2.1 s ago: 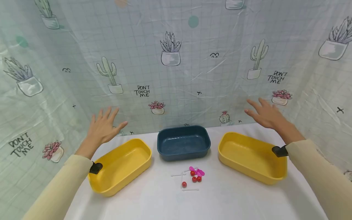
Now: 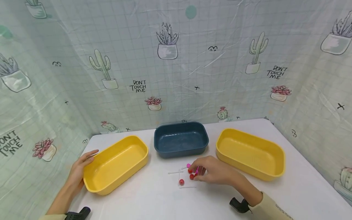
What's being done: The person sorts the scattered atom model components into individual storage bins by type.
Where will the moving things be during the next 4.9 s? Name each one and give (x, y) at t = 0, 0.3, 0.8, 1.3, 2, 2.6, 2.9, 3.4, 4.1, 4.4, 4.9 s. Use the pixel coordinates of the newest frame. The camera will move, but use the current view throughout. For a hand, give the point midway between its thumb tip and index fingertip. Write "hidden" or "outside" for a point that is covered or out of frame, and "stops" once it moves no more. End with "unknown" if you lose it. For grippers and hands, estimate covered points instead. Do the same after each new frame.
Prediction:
thin white stick: (188, 188) (188, 188) (188, 188) (187, 187) (188, 189) (189, 188) (185, 187) (179, 177) (149, 154) (139, 151) (129, 151)
right hand: (190, 177) (190, 180) (189, 186) (190, 190) (191, 190) (192, 185) (189, 183) (182, 174) (154, 155) (144, 151) (132, 151)

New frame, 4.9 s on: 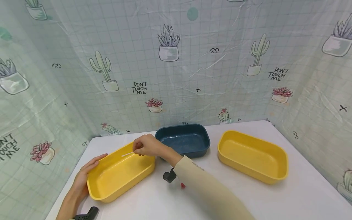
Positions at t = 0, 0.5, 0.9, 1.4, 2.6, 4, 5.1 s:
thin white stick: (129, 154) (122, 157) (119, 159) (121, 162) stops
right hand: (133, 153) (125, 155) (122, 158) (125, 160) (126, 162) (123, 159) (168, 163)

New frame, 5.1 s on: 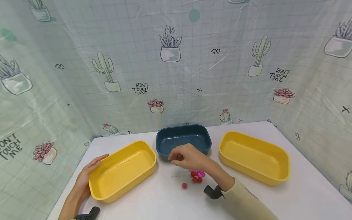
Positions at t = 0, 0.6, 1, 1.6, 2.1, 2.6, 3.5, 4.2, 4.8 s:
thin white stick: hidden (190, 170) (190, 170) (190, 171) (191, 171) (190, 169) (187, 162) (180, 159) (164, 154)
right hand: (169, 163) (190, 166) (196, 167) (195, 168) (195, 168) (194, 164) (192, 161) (185, 159) (168, 154)

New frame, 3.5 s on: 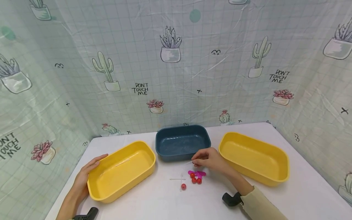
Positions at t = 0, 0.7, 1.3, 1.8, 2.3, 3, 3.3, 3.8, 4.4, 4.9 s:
thin white stick: (186, 163) (180, 160) (163, 154) (143, 154) (129, 154) (120, 157) (119, 160) (121, 164) stops
right hand: (192, 162) (185, 159) (168, 154) (148, 153) (134, 153) (123, 154) (123, 157) (124, 161) stops

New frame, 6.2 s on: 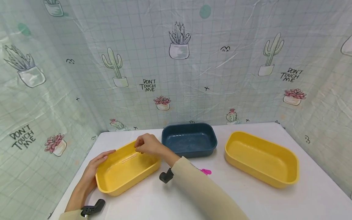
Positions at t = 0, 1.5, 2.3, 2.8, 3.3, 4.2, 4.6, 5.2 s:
thin white stick: hidden (187, 179) (187, 179) (187, 180) (185, 178) (182, 172) (180, 171) (173, 166)
right hand: (134, 150) (187, 159) (186, 172) (187, 174) (187, 172) (186, 167) (184, 168) (178, 163)

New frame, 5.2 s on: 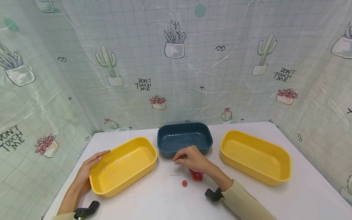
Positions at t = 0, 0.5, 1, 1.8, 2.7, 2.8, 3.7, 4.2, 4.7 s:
thin white stick: (168, 166) (154, 161) (137, 156) (124, 156) (124, 160) stops
right hand: (173, 164) (160, 158) (143, 155) (130, 153) (129, 159) stops

